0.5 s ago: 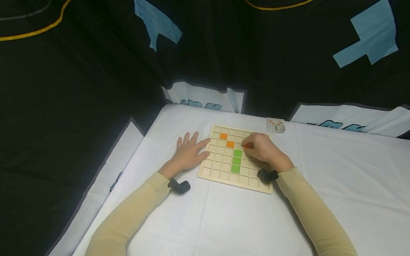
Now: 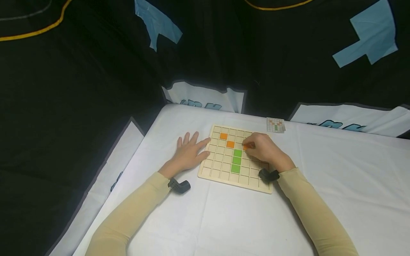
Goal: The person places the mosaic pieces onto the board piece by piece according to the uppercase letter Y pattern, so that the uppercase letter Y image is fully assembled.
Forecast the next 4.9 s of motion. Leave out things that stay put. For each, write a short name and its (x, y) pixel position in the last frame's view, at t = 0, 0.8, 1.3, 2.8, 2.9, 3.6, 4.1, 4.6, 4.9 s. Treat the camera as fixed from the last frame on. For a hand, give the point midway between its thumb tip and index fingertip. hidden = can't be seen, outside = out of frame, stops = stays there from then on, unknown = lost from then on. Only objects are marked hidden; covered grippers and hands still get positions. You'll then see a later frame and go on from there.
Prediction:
right hand: (237, 147) (237, 146) (241, 146) (266, 160) stops

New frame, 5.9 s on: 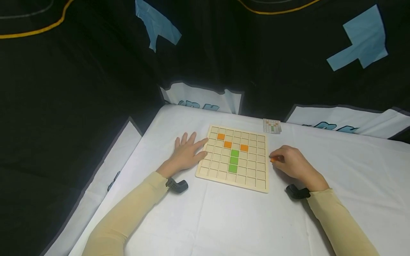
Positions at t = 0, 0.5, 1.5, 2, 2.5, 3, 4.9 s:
orange square mosaic tile: (274, 160) (268, 155) (254, 150) stops
right hand: (263, 159) (258, 155) (246, 148) stops

